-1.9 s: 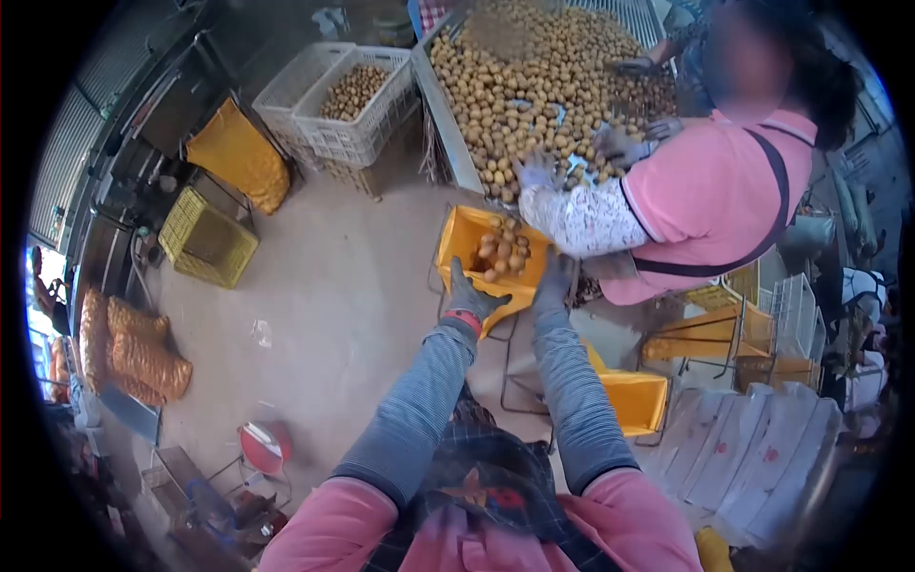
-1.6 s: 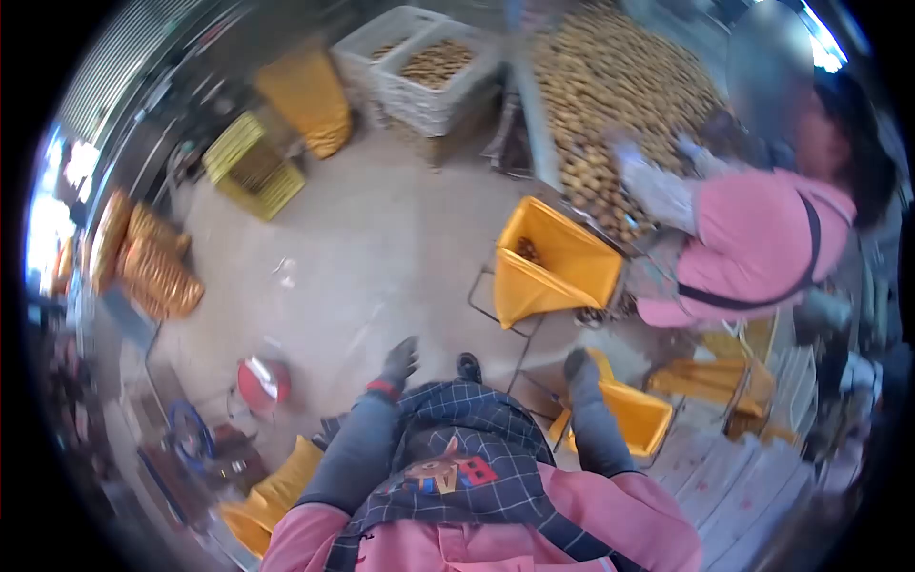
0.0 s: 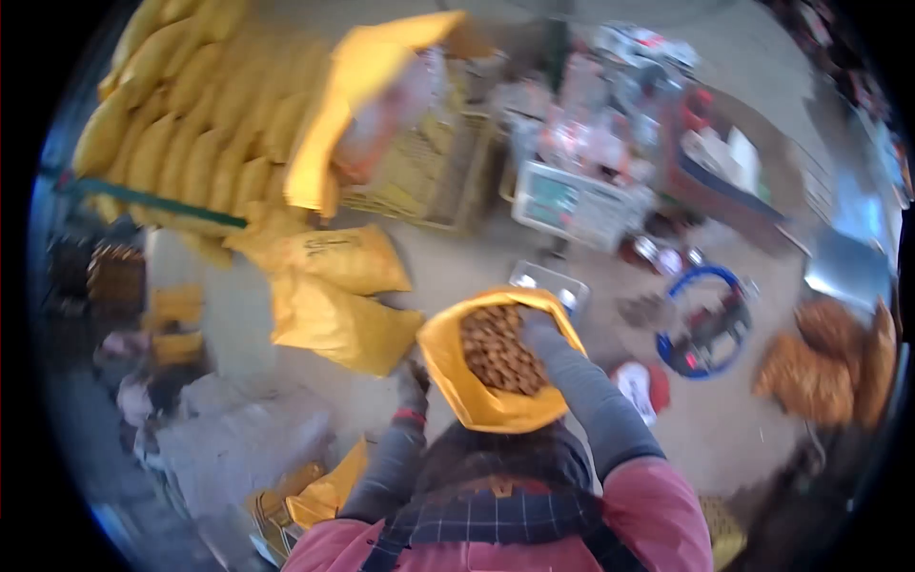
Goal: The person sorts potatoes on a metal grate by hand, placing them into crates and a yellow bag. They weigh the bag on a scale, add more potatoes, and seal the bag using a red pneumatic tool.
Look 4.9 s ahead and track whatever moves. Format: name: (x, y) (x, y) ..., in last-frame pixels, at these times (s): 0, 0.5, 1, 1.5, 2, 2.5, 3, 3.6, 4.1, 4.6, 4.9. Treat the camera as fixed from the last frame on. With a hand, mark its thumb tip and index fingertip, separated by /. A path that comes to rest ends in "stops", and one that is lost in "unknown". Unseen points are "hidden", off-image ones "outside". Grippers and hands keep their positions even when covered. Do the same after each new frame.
yellow sack of potatoes: (500, 357) (500, 357) (500, 357) (500, 357) (500, 357) (500, 357) (507, 357) (494, 341) (539, 349) (574, 332) (560, 343)
red and black bag-sealing tool: (708, 329) (708, 329) (708, 329) (708, 329) (708, 329) (708, 329) (708, 329) (708, 329) (718, 326) (715, 328) (701, 381)
handful of potatoes: hidden hidden (381, 487) outside hidden hidden hidden hidden hidden hidden hidden
left hand: (403, 362)/(422, 358) (405, 427)/(409, 422) (370, 473)/(375, 469) outside (381, 500)/(389, 496) (390, 389)/(409, 388) (418, 340)/(434, 328) (390, 312)/(388, 309) (513, 364)/(531, 310) (597, 377)/(602, 352) (588, 381)/(600, 353)
right hand: (518, 327)/(521, 318) (518, 334)/(514, 321) (373, 494)/(373, 487) (373, 541)/(369, 535) (389, 525)/(388, 515) (623, 409)/(607, 413) (584, 396)/(571, 371) (598, 366)/(605, 359) (699, 357)/(706, 357) (719, 324)/(717, 332) (716, 378)/(715, 375)

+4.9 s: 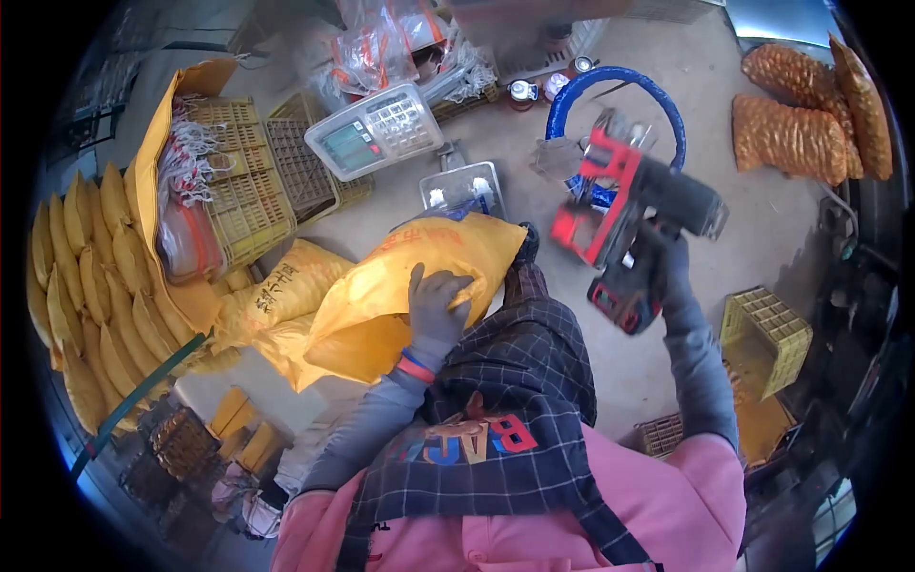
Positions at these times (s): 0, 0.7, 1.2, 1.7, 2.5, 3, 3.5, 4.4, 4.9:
yellow sack of potatoes: (415, 293) (384, 306) (384, 292) (355, 307) (322, 331) (360, 326) (421, 285) (421, 285) (391, 306)
red and black bag-sealing tool: (636, 222) (547, 270) (521, 231) (476, 247) (407, 286) (365, 317) (608, 239) (641, 130) (640, 124)
left hand: (472, 308)/(464, 275) (479, 306)/(479, 295) (339, 353)/(339, 326) (351, 367)/(354, 345) (316, 386)/(316, 371) (335, 350)/(334, 333) (363, 381)/(357, 374) (412, 388)/(392, 381) (344, 316)/(339, 305)
right hand: (641, 222)/(641, 216) (539, 296)/(542, 280) (479, 259)/(490, 245) (413, 290)/(418, 287) (332, 360)/(335, 351) (288, 389)/(294, 379) (497, 309)/(510, 281) (580, 204)/(596, 175) (424, 297)/(415, 288)

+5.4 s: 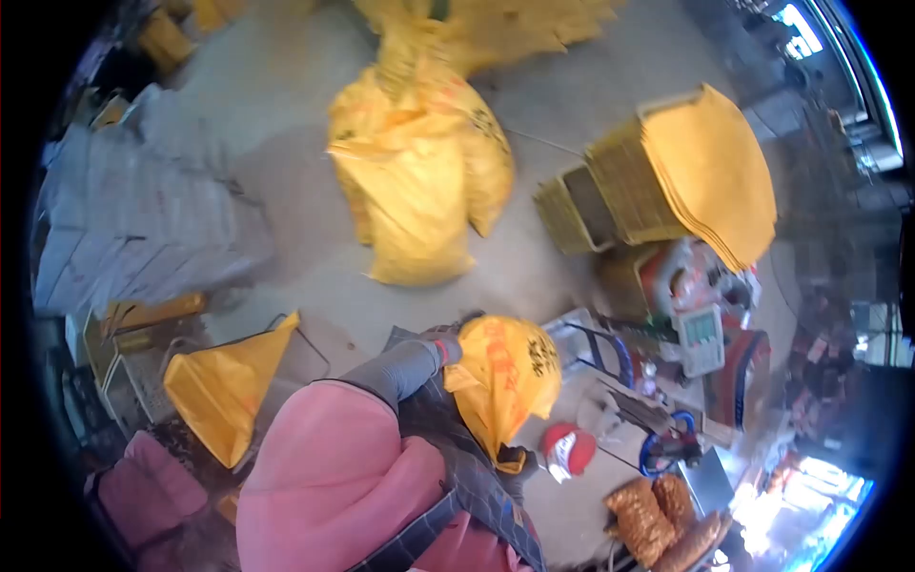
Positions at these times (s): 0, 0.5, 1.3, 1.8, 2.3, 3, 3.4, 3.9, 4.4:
yellow sack of potatoes: (503, 379) (325, 333) (302, 158) (310, 209) stops
open yellow sack on a wire stand: (229, 506) (229, 506) (229, 506) (229, 506) (229, 506) (229, 506) (261, 511) (262, 521) (264, 521)
left hand: (454, 342)/(451, 332) (260, 322)/(259, 322) (342, 119)/(358, 124) (224, 394)/(232, 394) (498, 543)/(496, 534) (475, 565)/(477, 563) outside outside outside
right hand: (505, 447)/(508, 458) (394, 433)/(392, 452) (453, 210)/(449, 212) (372, 280)/(378, 285) (355, 375)/(359, 369) (282, 543)/(280, 536) (299, 557)/(289, 547) (296, 556)/(290, 549) (301, 551)/(293, 542)

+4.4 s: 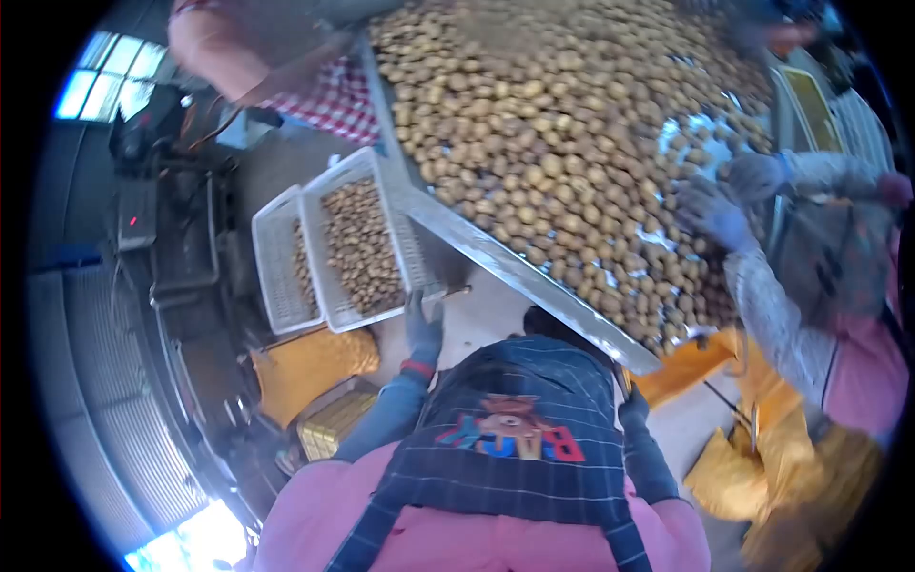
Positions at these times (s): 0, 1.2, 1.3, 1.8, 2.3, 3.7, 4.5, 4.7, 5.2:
handful of potatoes: hidden hidden hidden hidden hidden hidden (509, 211) (505, 210) (340, 256)
left hand: (438, 305)/(418, 289) (494, 220)/(500, 183) (495, 219)/(499, 182) (494, 216)/(501, 182) (493, 219)/(501, 185) (561, 247)/(572, 236) (525, 239)/(538, 208) (520, 223)/(532, 199) (326, 240)/(330, 247)
right hand: (626, 402)/(631, 382) (612, 304)/(624, 296) (582, 309)/(587, 296) (628, 300)/(630, 304) (666, 200)/(670, 182) (628, 269)/(635, 261) (562, 233)/(565, 208) (659, 246)/(671, 239) (623, 232)/(632, 219)

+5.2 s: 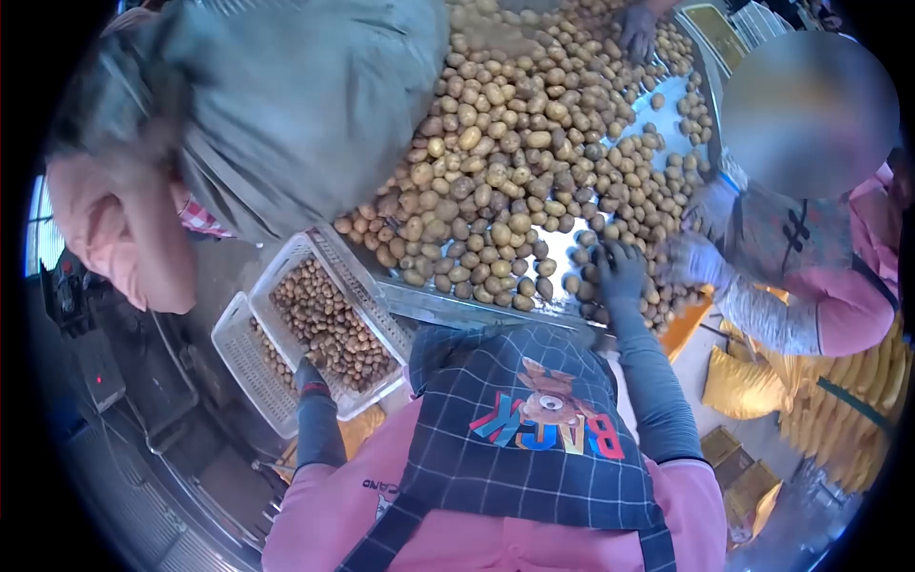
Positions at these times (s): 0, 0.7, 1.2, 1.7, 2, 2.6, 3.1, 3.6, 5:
left hand: (304, 349)/(308, 351) (491, 289)/(492, 244) (458, 190)/(442, 157) (464, 293)/(468, 273) (471, 297)/(473, 277) (459, 228)/(461, 201) (479, 225)/(453, 175) (543, 264)/(560, 264) (565, 314)/(562, 265)
right hand: (600, 257)/(604, 242) (593, 329)/(594, 312) (608, 278)/(612, 269) (569, 260)/(575, 242) (590, 304)/(591, 281) (579, 341)/(574, 320) (597, 292)/(600, 278) (610, 294)/(616, 268) (633, 263)/(637, 246)

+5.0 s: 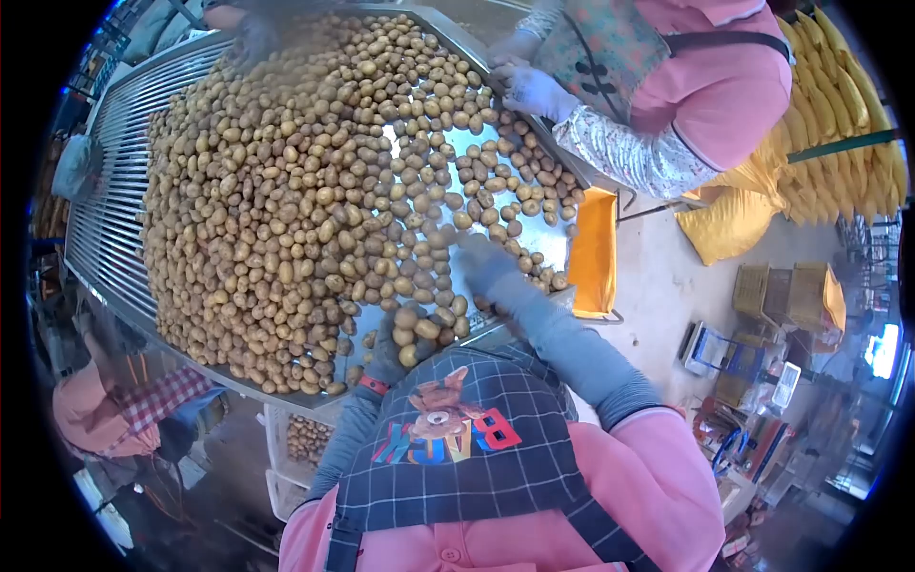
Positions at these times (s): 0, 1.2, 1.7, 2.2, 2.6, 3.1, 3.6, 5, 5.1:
handful of potatoes: (413, 333) (408, 356) (371, 415) (301, 516) hidden hidden hidden hidden hidden
a few potatoes: hidden hidden (472, 221) (209, 428) hidden hidden hidden hidden hidden
left hand: (433, 347)/(408, 308) (417, 358)/(403, 328) (364, 404)/(356, 381) (298, 521)/(294, 513) (368, 504)/(366, 493) (301, 389)/(276, 378) (394, 330)/(391, 314) (330, 275)/(320, 259) (345, 263)/(339, 247)
right hand: (458, 261)/(456, 242) (476, 218)/(478, 201) (459, 206)/(455, 206) (210, 433)/(192, 420) (299, 487)/(278, 469) (437, 304)/(423, 276) (463, 314)/(448, 290) (374, 309)/(361, 287) (373, 312)/(363, 285)

